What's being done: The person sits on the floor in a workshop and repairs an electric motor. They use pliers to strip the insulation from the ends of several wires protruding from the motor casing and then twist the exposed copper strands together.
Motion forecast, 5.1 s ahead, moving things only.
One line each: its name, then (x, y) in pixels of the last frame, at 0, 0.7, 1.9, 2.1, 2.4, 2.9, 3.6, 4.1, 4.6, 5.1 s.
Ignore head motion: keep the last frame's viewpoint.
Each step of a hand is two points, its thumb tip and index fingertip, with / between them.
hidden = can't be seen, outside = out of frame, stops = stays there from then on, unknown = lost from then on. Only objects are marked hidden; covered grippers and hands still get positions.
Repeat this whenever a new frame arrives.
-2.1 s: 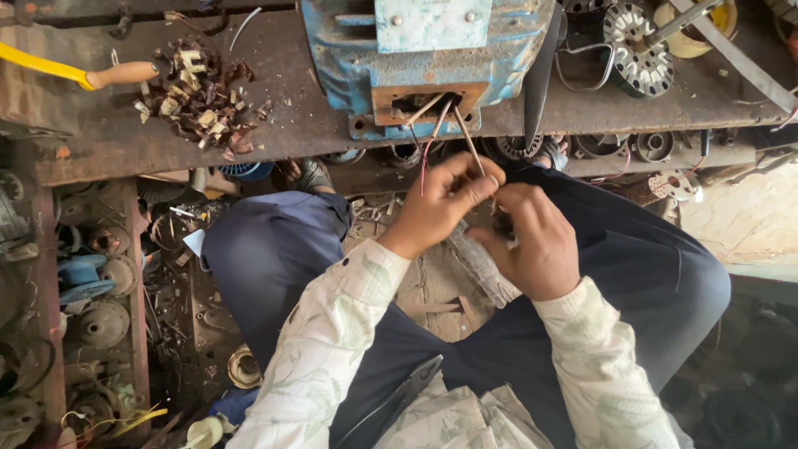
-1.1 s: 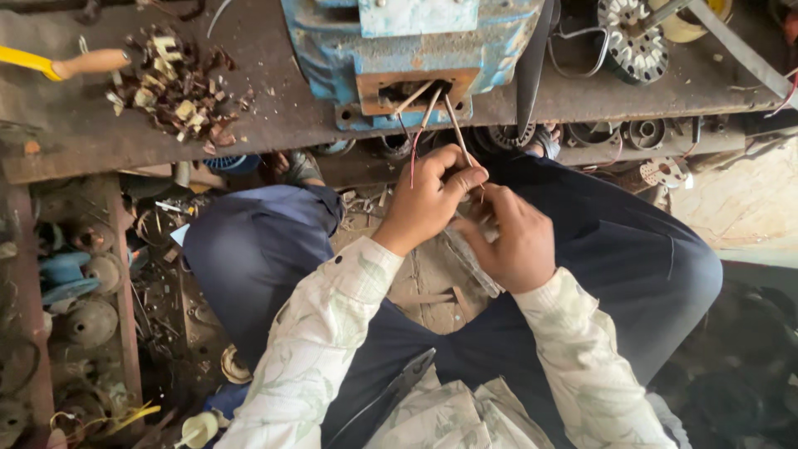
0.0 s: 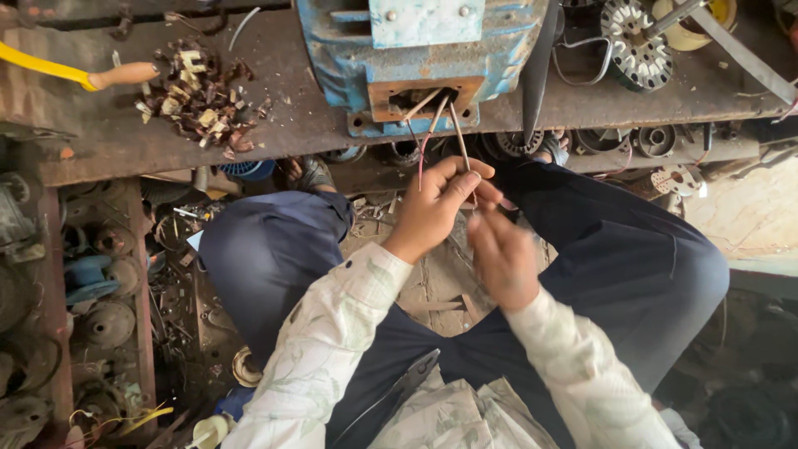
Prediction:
large metal scissors: (540, 65) (540, 65) (682, 99) (600, 179) (481, 200) (472, 203) (496, 201) (490, 226) (527, 204) (470, 228)
long beige-sleeved wire: (461, 143) (446, 136) (454, 132) (451, 135) (459, 136) (463, 135) (456, 138) (453, 142) (460, 133) (454, 134)
left hand: (474, 176)/(488, 176) (432, 203)/(436, 188) (454, 197)/(446, 149) (440, 194)/(449, 162) (433, 201)/(455, 170) (436, 200)/(457, 167) (437, 218)/(455, 171) (445, 227)/(449, 237) (469, 199)/(458, 161) (428, 207)/(449, 167)
right hand: (469, 227)/(470, 249) (563, 74)/(574, 94) (680, 81)/(710, 73) (576, 178)/(581, 159) (497, 219)/(491, 191) (491, 219)/(484, 187) (491, 220)/(493, 185) (486, 227)/(486, 196) (527, 209)/(525, 192) (480, 231)/(483, 205)

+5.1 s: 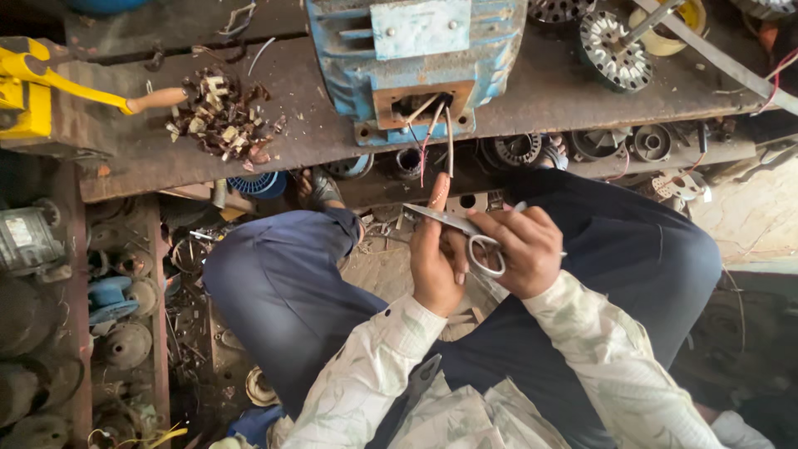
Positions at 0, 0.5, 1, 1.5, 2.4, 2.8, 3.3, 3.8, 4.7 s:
large metal scissors: (469, 229) (539, 204) (579, 83) (525, 99) (534, 75) stops
red wire with beige sleeve: (423, 152) (423, 152) (423, 152) (423, 152) (423, 152) (438, 131) (447, 143) (446, 141) (434, 153)
left hand: (429, 211)/(448, 175) (403, 201)/(444, 180) (461, 173)/(471, 166) (466, 193)/(466, 177) (395, 150)/(410, 150) (429, 144)/(434, 134) (433, 162)/(434, 145) (439, 153)/(437, 138) (426, 169)/(415, 149)
right hand: (478, 233)/(479, 207) (530, 206)/(537, 185) (556, 56)/(564, 60) (501, 29)/(512, 3) (429, 264)/(430, 248) (428, 165)/(447, 160) (449, 180)/(467, 177) (497, 132)/(514, 126) (418, 401)/(392, 362)

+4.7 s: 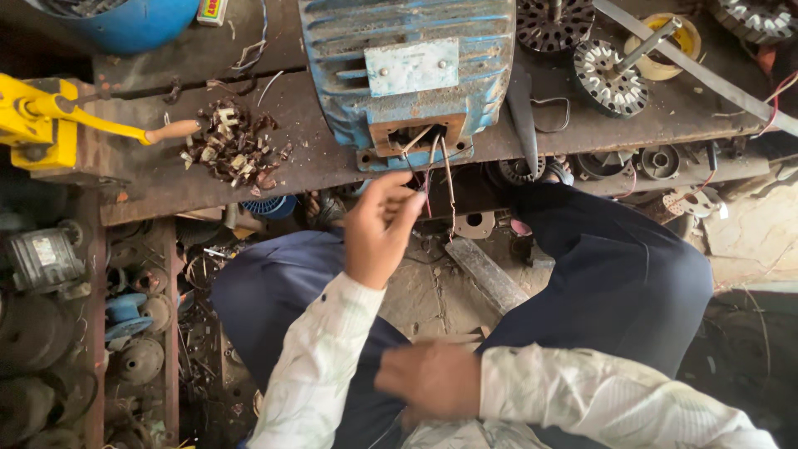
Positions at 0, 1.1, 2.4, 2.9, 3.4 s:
large metal scissors: (522, 106) (522, 106) (519, 113) (533, 140) (535, 140)
black-handled pliers: hidden (436, 283) (437, 291) (442, 270) (437, 264)
left hand: (419, 198)/(409, 179) (444, 328)/(449, 267) (436, 337)/(444, 276) (440, 323)/(453, 255) (441, 317)/(457, 262)
right hand: (418, 426)/(391, 386) (520, 232)/(506, 224) (498, 122)/(530, 77) (516, 162)/(561, 131) (519, 157)/(561, 132)

